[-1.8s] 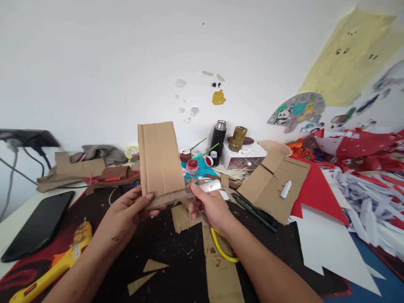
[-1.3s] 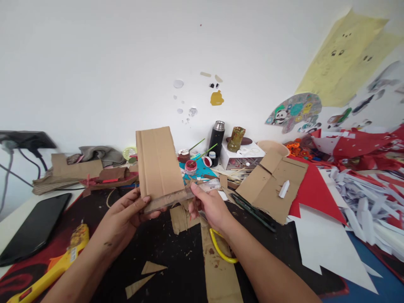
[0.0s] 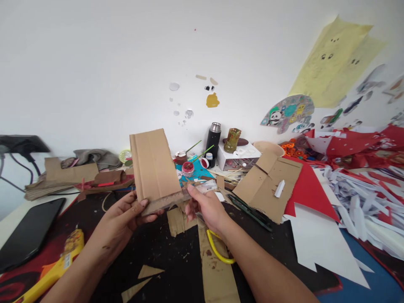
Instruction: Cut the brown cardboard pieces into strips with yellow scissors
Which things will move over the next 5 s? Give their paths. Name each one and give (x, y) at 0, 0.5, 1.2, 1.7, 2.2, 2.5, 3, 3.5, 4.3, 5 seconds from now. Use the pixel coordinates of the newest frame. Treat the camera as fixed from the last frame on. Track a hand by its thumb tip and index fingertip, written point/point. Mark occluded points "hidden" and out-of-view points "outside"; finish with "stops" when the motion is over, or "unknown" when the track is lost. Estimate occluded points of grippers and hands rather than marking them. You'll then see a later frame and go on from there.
left hand: (155, 201)/(152, 192) (156, 201)/(153, 191) (156, 200)/(154, 191) (149, 196)/(154, 192) (139, 193)/(152, 192) (140, 190)/(148, 195) (147, 196)/(153, 200) (154, 201)/(158, 197) (158, 203)/(159, 196) (159, 203)/(157, 196)
right hand: (188, 184)/(185, 200) (187, 184)/(183, 198) (183, 189)/(186, 203) (183, 190)/(190, 204) (182, 190)/(192, 206) (183, 190)/(191, 205) (182, 190)/(194, 208) (182, 189)/(194, 206) (182, 190)/(191, 206) (188, 184)/(189, 200)

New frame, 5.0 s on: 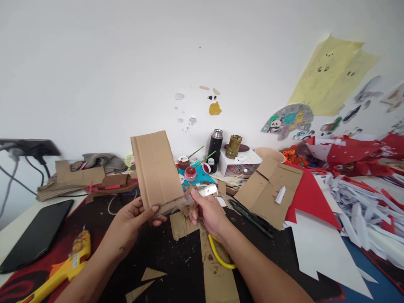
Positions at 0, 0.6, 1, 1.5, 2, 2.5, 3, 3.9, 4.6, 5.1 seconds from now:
rectangular brown cardboard piece: (157, 171) (156, 171) (156, 171) (156, 174) (155, 176) (150, 181) (147, 183) (119, 176) (127, 177) (134, 179)
metal ruler: (186, 200) (185, 201) (186, 201) (184, 203) (182, 205) (181, 208) (179, 211) (166, 241) (165, 245) (165, 245)
scissors with yellow and red handles: (215, 245) (215, 245) (215, 245) (215, 245) (215, 245) (215, 245) (215, 245) (215, 245) (213, 234) (213, 228)
left hand: (164, 206)/(162, 200) (163, 205)/(160, 199) (164, 205)/(161, 200) (160, 202)/(161, 202) (154, 198)/(158, 195) (152, 197)/(156, 196) (151, 194)/(150, 194) (129, 186)/(128, 185) (133, 188)/(136, 187) (136, 192)/(141, 190)
right hand: (192, 188)/(191, 205) (191, 188)/(189, 204) (191, 189)/(189, 205) (187, 193)/(189, 206) (186, 194)/(189, 208) (184, 198)/(188, 211) (182, 199)/(183, 212) (176, 225)/(162, 217) (214, 241)/(215, 224) (221, 240)/(213, 226)

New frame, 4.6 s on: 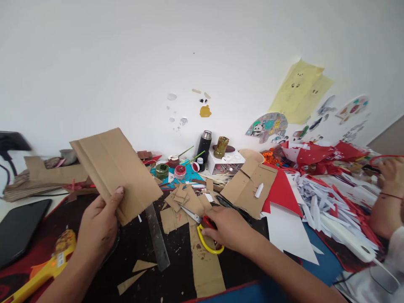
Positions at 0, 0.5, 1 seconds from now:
scissors with yellow and red handles: (202, 225) (202, 219) (196, 209)
right hand: (202, 232)/(203, 217) (208, 230)/(201, 219) (194, 206)/(184, 203)

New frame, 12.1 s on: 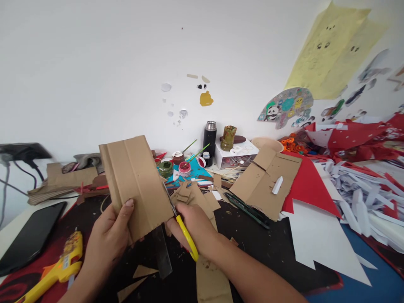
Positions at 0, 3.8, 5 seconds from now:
rectangular brown cardboard piece: (136, 187) (144, 190) (142, 193)
left hand: (135, 198)/(137, 198) (143, 201)/(143, 199) (143, 202)/(141, 205)
right hand: (167, 220)/(172, 224) (170, 219)/(170, 217) (174, 230)/(163, 216)

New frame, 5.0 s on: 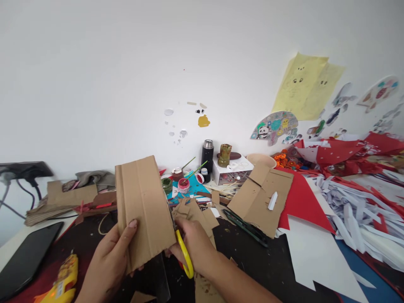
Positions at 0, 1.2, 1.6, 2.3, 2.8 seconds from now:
rectangular brown cardboard piece: (144, 210) (140, 238) (138, 240) stops
scissors with yellow and red handles: (178, 233) (177, 239) (177, 242) (177, 235) (175, 240)
left hand: (146, 220)/(142, 223) (136, 219)/(135, 217) (133, 217)/(133, 219) stops
right hand: (173, 249)/(162, 234) (169, 247)/(161, 238) (167, 243)/(159, 237) (170, 244)/(164, 239) (167, 249)/(158, 240)

